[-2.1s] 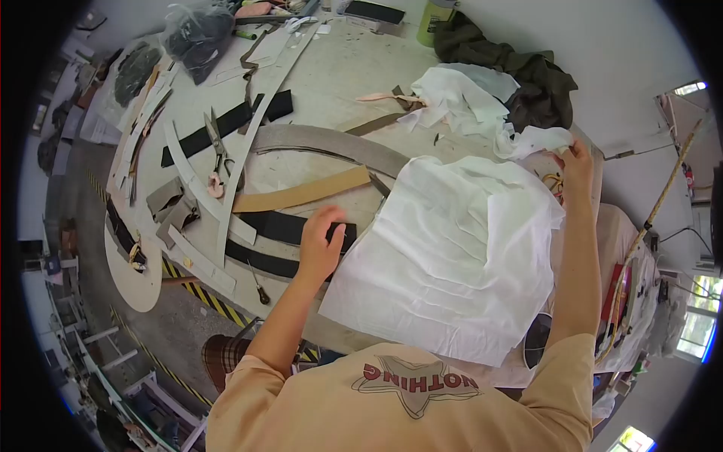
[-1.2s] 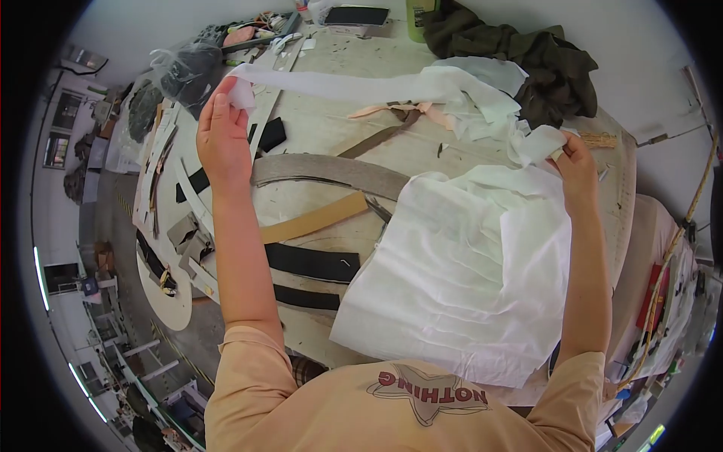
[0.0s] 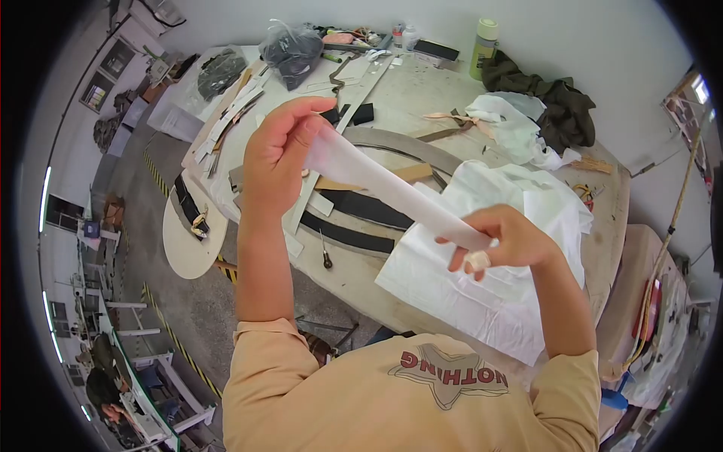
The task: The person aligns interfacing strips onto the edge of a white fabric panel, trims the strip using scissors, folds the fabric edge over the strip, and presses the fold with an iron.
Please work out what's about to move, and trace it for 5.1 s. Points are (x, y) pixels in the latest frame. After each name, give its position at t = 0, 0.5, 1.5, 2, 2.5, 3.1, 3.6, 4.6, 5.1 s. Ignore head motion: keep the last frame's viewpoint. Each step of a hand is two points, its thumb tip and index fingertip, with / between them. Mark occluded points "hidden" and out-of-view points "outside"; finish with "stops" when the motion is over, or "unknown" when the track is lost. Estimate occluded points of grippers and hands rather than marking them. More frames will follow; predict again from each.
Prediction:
white interfacing strip: (390, 186) (479, 318) (501, 330) (487, 331) (490, 328) (489, 328) (489, 328) (468, 317) (455, 312)
left hand: (321, 119)/(326, 103) (300, 169)/(310, 147) (345, 237)/(347, 232) (369, 262)/(371, 247) (377, 262)/(377, 247) (376, 264)/(375, 250) (381, 260)/(379, 248) (377, 268)/(376, 250) (373, 269)/(374, 250)
right hand: (465, 266)/(447, 246) (537, 368)/(538, 359) (552, 357)/(554, 353) (541, 363)/(541, 357) (541, 362)/(540, 354) (533, 362)/(535, 363) (534, 361)/(536, 362) (508, 359)/(523, 341) unknown

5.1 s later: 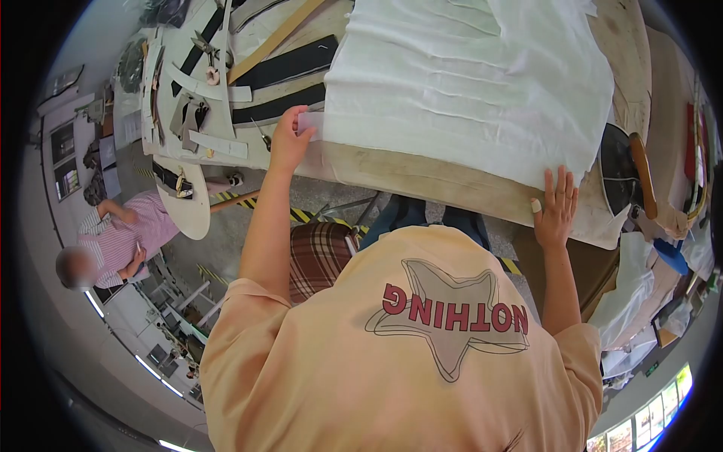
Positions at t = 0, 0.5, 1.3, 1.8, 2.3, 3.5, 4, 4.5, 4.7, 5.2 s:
white interfacing strip: (435, 145) (442, 147) hidden hidden hidden (373, 132) (453, 145) stops
iron with wooden handle: (625, 171) (625, 171) (628, 191) (543, 182) (575, 200) (411, 151) (344, 138) (547, 197) (592, 215) (634, 178)
left hand: (314, 131)/(306, 109) (388, 163)/(392, 132) unknown

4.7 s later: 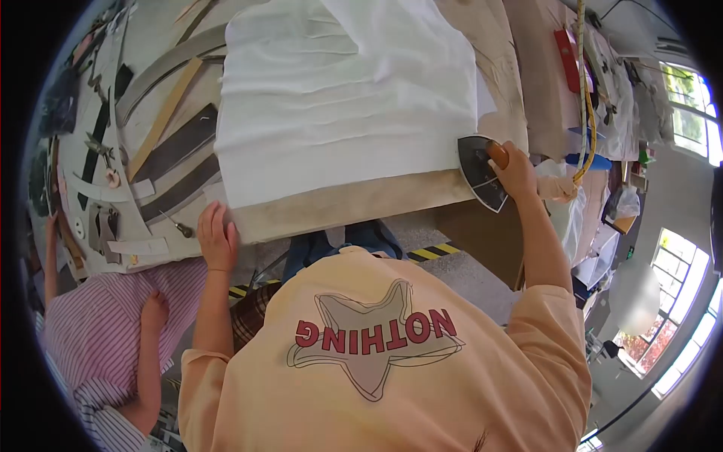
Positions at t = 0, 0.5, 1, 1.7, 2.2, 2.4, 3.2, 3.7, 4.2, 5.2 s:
white interfacing strip: (345, 171) (345, 171) (345, 171) (345, 171) (345, 171) (345, 171) (345, 171) (345, 171) (345, 171) (319, 174)
iron with wooden handle: (488, 169) (516, 119) (507, 105) stops
large tailor's scissors: (105, 155) (105, 155) (105, 155) (105, 155) (103, 154) (98, 152) (188, 211) (298, 237) (298, 292) (250, 277)
left hand: (228, 225)/(223, 206) (231, 221)/(227, 208) (224, 218)/(218, 213) (119, 190)/(113, 185) (111, 158)/(109, 158) (110, 151)/(106, 155) (224, 236)/(210, 213) (280, 262)/(283, 241) (204, 209)/(200, 208) (203, 215)/(204, 209)
right hand: (494, 165)/(502, 153) (524, 108)/(532, 99) (516, 94)/(525, 74) (412, 134)/(417, 102) (370, 220)/(373, 191) (339, 227)/(334, 200) (244, 280)/(230, 263) (304, 288)/(306, 272) (304, 324)/(307, 323) (250, 319)/(258, 314)

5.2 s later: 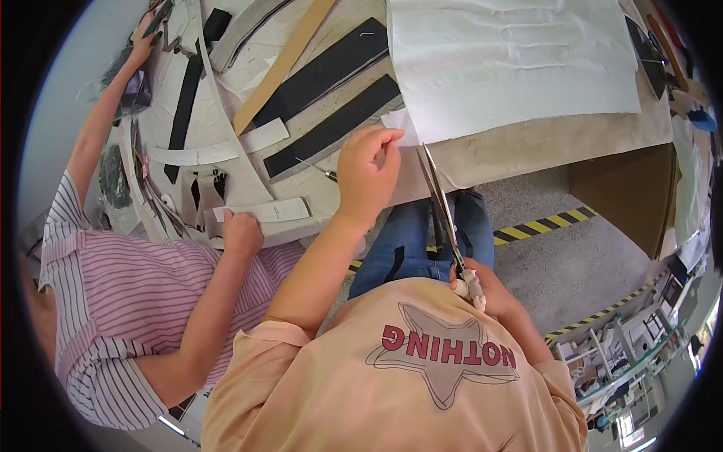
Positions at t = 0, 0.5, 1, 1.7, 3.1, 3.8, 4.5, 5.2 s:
large tailor's scissors: (450, 232) (436, 226) (434, 216) (429, 204) (444, 210) (420, 143) (249, 24) (275, 18)
narrow black band with grey edge: (332, 128) (332, 128) (332, 128) (332, 128) (337, 127) (315, 132) (298, 137) (298, 137)
small white interfacing offcut: hidden hidden hidden (395, 130) (383, 155) (383, 155) (395, 146) hidden
left hand: (392, 142)/(395, 133) (393, 144)/(390, 136) (392, 145)/(389, 136) (389, 147)/(387, 139) (325, 129)/(316, 123) (275, 156)/(260, 137) (392, 153)/(381, 144) (504, 124)/(513, 105)
right hand: (446, 289)/(454, 281) (427, 275)/(435, 268) (427, 265)/(435, 257) (416, 247)/(436, 251) (442, 264)/(453, 258) (426, 210)/(441, 211) (278, 13)/(275, 10) (509, 74)/(502, 60)

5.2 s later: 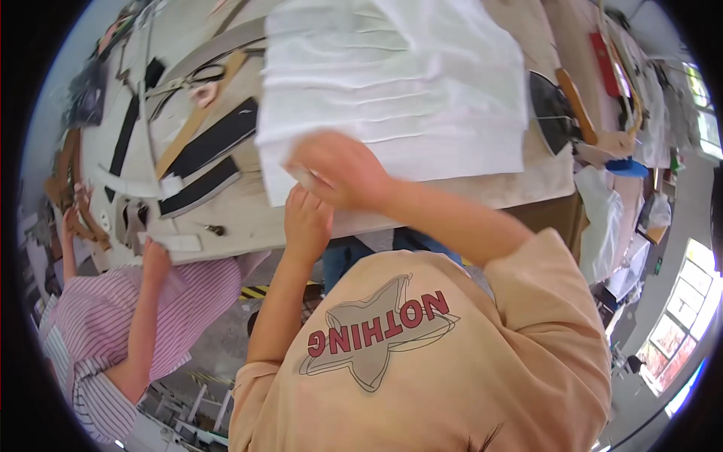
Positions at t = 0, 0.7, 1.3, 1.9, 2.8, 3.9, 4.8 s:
white interfacing strip: (412, 165) (369, 183) (368, 186) (368, 188) (383, 183) (394, 179) (379, 185)
iron with wooden handle: (560, 111) (560, 111) (560, 111) (560, 111) (560, 111) (547, 175) (534, 177)
white fabric panel: (393, 90) (408, 101) (407, 105) (405, 107) (399, 110) (395, 113) (389, 128)
left hand: (329, 198)/(337, 183) (493, 178)/(498, 167) (496, 170)/(496, 162) (491, 165)/(493, 159) (503, 175)/(517, 163) (499, 176)/(508, 164) (470, 166)/(467, 166)
right hand: (301, 173)/(293, 164) (519, 174)/(516, 165) (518, 172)/(521, 165) (521, 166)/(525, 163) (574, 113)/(581, 97) (556, 184)/(558, 171) (545, 186)/(546, 174)

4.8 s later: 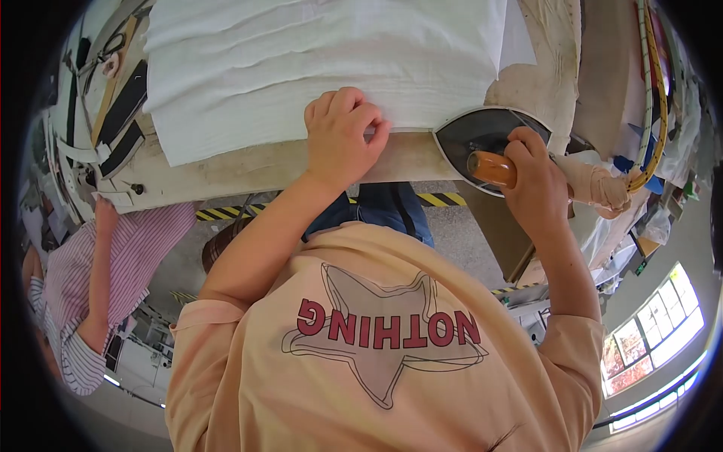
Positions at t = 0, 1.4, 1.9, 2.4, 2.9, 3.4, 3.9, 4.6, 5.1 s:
white interfacing strip: (296, 128) (312, 125) (267, 133) stops
iron with wooden handle: (495, 154) (560, 42) (569, 47) stops
long pale grey template strip: (81, 96) (81, 96) (81, 96) (70, 67) hidden (214, 72) (206, 54) (267, 101) (259, 93)
white fabric panel: (322, 56) (322, 34) (322, 8) stops
left hand: (383, 125)/(375, 125) (428, 163)/(451, 140) (165, 125)/(147, 109) (88, 132)/(85, 131) (37, 195)/(34, 191) (110, 203)/(110, 202) (99, 234)/(100, 233) (150, 153)/(155, 140) (297, 157)/(313, 141)
right hand: (503, 177)/(509, 160) (580, 27)/(593, 15) (455, 161)/(445, 123) (454, 183)/(463, 136) (443, 156)/(462, 115) (193, 161)/(215, 71) (175, 144)/(176, 105) (496, 112)/(498, 102) (492, 92)/(499, 83)

